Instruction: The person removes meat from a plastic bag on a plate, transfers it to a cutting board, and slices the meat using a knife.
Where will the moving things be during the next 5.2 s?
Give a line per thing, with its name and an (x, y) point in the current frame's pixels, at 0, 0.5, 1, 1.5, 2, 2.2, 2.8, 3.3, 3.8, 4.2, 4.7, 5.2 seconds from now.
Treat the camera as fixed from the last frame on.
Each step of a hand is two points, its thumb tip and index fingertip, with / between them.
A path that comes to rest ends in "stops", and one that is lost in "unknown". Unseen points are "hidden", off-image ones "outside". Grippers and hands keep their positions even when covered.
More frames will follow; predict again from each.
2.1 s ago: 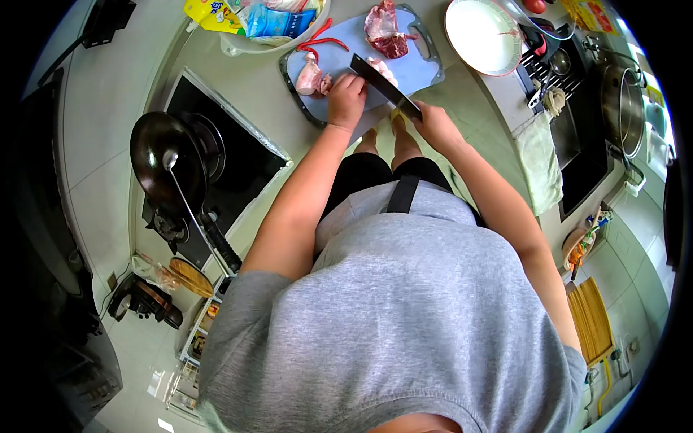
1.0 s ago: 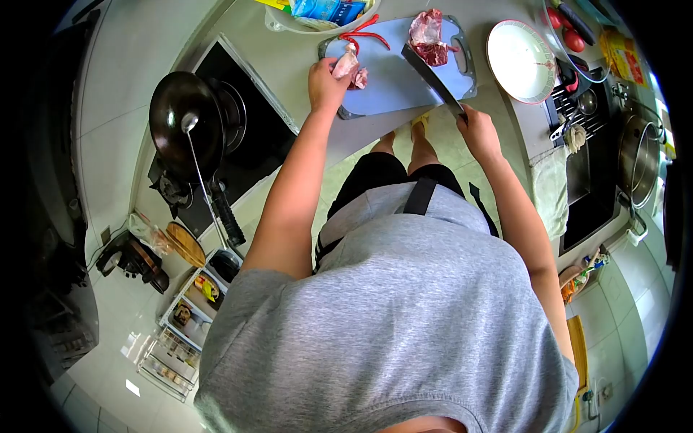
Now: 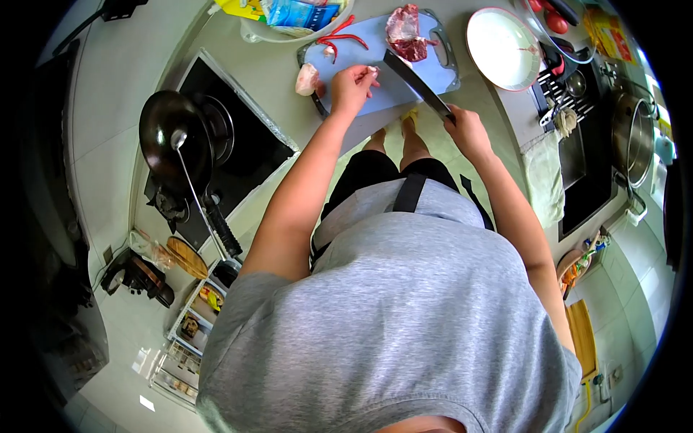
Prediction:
steel cleaver: (417, 83) (417, 84) (412, 87) (420, 85) (401, 88) (390, 77) (386, 77) (397, 80) (413, 80) (375, 84) (398, 78) (390, 84)
thin pink pork strip: (371, 73) (377, 77) (378, 75) (381, 76) (382, 78) (382, 79) (379, 80) (377, 81) (377, 79) (372, 89) (366, 84) (372, 75)
left hand: (378, 76)/(377, 74) (356, 79)/(356, 73) (369, 84)/(372, 75) (370, 87)/(375, 80) (382, 83)/(388, 77) (380, 83)/(389, 77) (380, 89)/(388, 84) (372, 101)/(378, 96) (370, 86)/(367, 82) (376, 91)/(374, 87) (370, 83)/(372, 80) (370, 87)/(375, 79)
right hand: (450, 122)/(445, 111) (449, 124)/(443, 111) (446, 126)/(440, 111) (449, 124)/(445, 111) (443, 121)/(436, 107) (429, 106)/(421, 94) (422, 106)/(418, 93) (434, 117)/(424, 103) (438, 120)/(436, 105) (417, 112)/(409, 96) (434, 112)/(427, 102) (425, 121)/(426, 113)

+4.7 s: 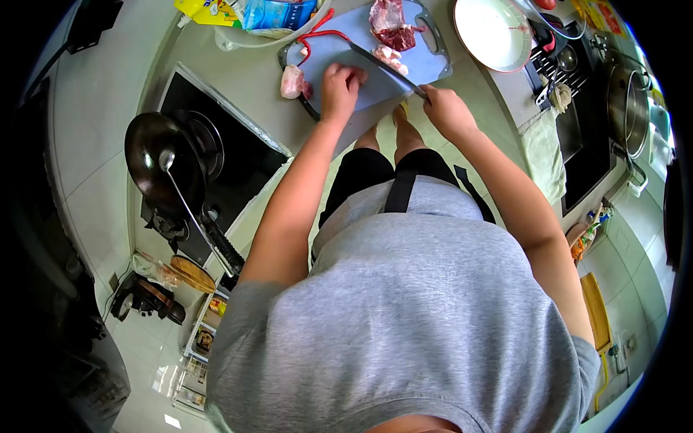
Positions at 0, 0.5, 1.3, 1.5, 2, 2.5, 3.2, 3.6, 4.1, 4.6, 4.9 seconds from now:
steel cleaver: (388, 70) (380, 78) (375, 84) (346, 68) (388, 76) (372, 86) (387, 76) (371, 81) (356, 75) (373, 71) (378, 69)
left hand: (358, 78)/(360, 75) (359, 82)/(363, 73) (353, 86)/(359, 77) (356, 86)/(359, 77) (356, 86)/(363, 78) (353, 86)/(358, 78) (354, 91)/(359, 80) (353, 89)/(360, 78) (353, 89)/(360, 79) (343, 84)/(344, 80) (318, 90)/(320, 84)
right hand: (429, 102)/(420, 92) (421, 113)/(421, 104) (414, 118)/(411, 103) (387, 96)/(387, 86) (420, 112)/(420, 103) (418, 117)/(409, 101) (426, 113)/(418, 99) (411, 110)/(407, 103) (402, 104)/(391, 93) (416, 103)/(409, 91) (421, 103)/(413, 90)

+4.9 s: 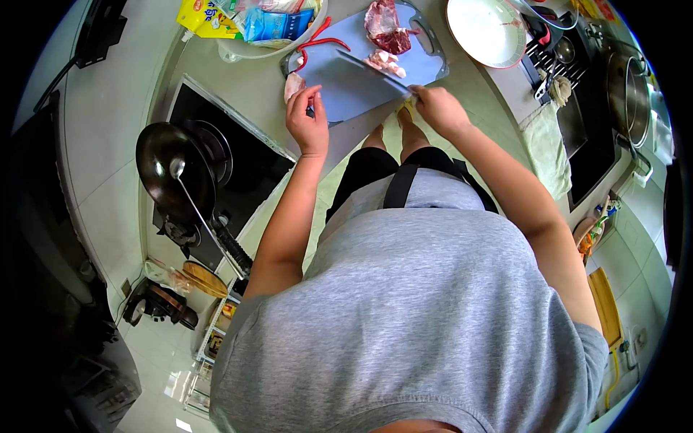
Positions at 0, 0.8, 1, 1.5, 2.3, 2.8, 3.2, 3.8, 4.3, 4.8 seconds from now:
steel cleaver: (376, 74) (401, 93) (403, 93) (404, 92) (393, 92) (371, 94) (381, 85) (388, 83) stops
pale fatty pork chunk: (293, 86) (293, 86) (293, 86) (293, 86) (293, 86) (293, 86) (293, 86) (292, 90) (348, 97) (358, 105)
small pork fat scrap: (301, 61) (294, 64) (292, 65) (288, 67) (356, 84) (351, 83) hidden hidden hidden hidden
left hand: (319, 96)/(320, 91) (343, 63)/(333, 53) (301, 61)/(293, 58) (293, 63)/(291, 63) (359, 99)/(362, 91) (351, 97)/(356, 84) (354, 97)/(356, 89) (302, 94)/(282, 91) (342, 98)/(338, 85) (364, 100)/(353, 90)
right hand: (420, 104)/(411, 92) (452, 113)/(436, 85) (452, 116)/(438, 89) (454, 121)/(444, 96) (435, 124)/(428, 106) (410, 116)/(409, 107) (420, 112)/(417, 104) (423, 118)/(421, 105) stops

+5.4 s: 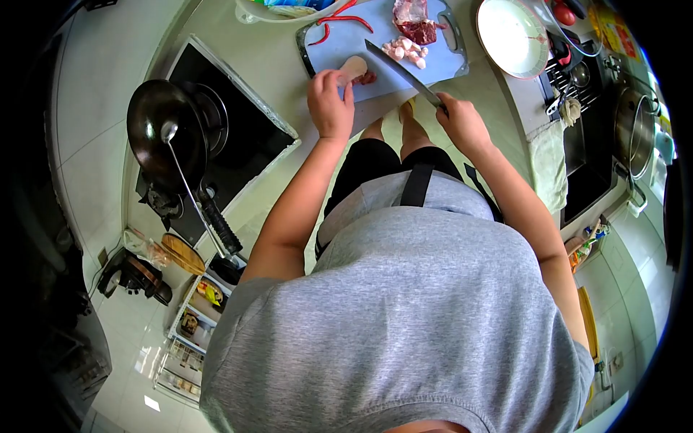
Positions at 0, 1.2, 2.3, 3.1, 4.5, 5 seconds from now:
steel cleaver: (404, 73) (397, 73) (388, 71) (409, 74) (372, 70) (391, 70)
pale fatty pork chunk: (354, 70) (360, 74) (341, 77) hidden (324, 79) (324, 79)
left hand: (342, 84)/(335, 76) (355, 89)/(360, 80) (351, 80)/(342, 66) (360, 61)/(362, 49) (364, 75)/(368, 67) (366, 76)/(370, 69)
right hand: (440, 111)/(437, 97) (437, 109)/(432, 96) (427, 106)/(420, 91) (444, 113)/(439, 99) (412, 103)/(407, 85) (429, 106)/(426, 98)

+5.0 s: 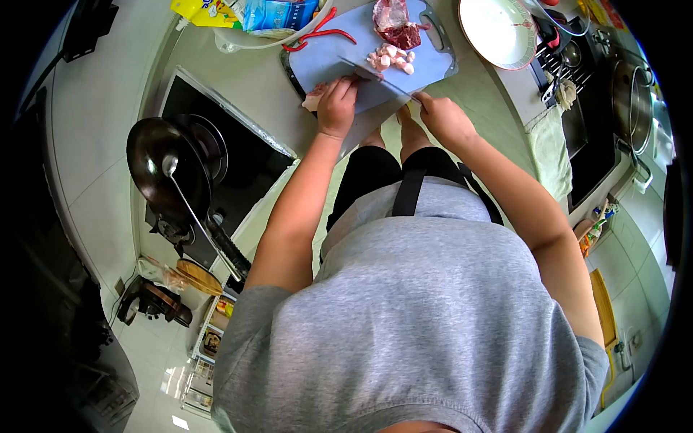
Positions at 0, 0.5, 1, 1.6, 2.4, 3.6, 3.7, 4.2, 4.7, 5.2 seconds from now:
steel cleaver: (379, 80) (369, 87) (354, 84) (383, 63) (399, 63) (473, 69) (469, 69) (401, 83) (402, 78) (392, 79)
large dark red meat chunk: (396, 24) (396, 24) (396, 24) (396, 24) (396, 24) outside (400, 1) (385, 12) stops
pale fatty pork chunk: (313, 99) (313, 99) (313, 99) (313, 99) (313, 99) hidden hidden (326, 96) (343, 82) (371, 73)
left hand: (355, 90)/(358, 82) (350, 91)/(354, 80) (351, 90)/(353, 85) (364, 82)/(356, 67) (370, 82)/(367, 76) outside (389, 2)/(376, 2) (320, 95)/(304, 81) (347, 92)/(343, 74) (373, 84)/(376, 70)
right hand: (422, 113)/(418, 103) (422, 116)/(411, 106) (402, 104)/(395, 96) (421, 108)/(418, 96) (431, 106)/(436, 103) (485, 118)/(485, 107) (484, 118)/(483, 107) (439, 117)/(434, 103) stops

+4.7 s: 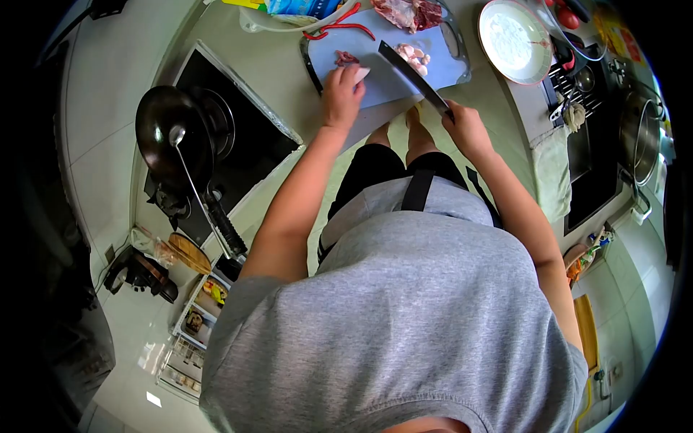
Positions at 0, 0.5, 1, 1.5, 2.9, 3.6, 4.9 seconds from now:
steel cleaver: (415, 78) (405, 77) (404, 84) (396, 79) (389, 77) (389, 75) (398, 49)
pale fatty pork chunk: (357, 75) (386, 69) (385, 71) (382, 77) (381, 79) (382, 79) (376, 75)
left hand: (361, 85)/(359, 68) (386, 80)/(391, 68) (389, 79)/(387, 71) (387, 80)/(388, 71) (388, 80)/(388, 71) (387, 80)/(386, 72) (357, 42)/(362, 33)
right hand: (445, 116)/(444, 104) (444, 116)/(442, 105) (438, 140)/(440, 119) (427, 116)/(426, 107) (422, 112)/(423, 105) (428, 120)/(428, 115) (429, 92)/(424, 79)

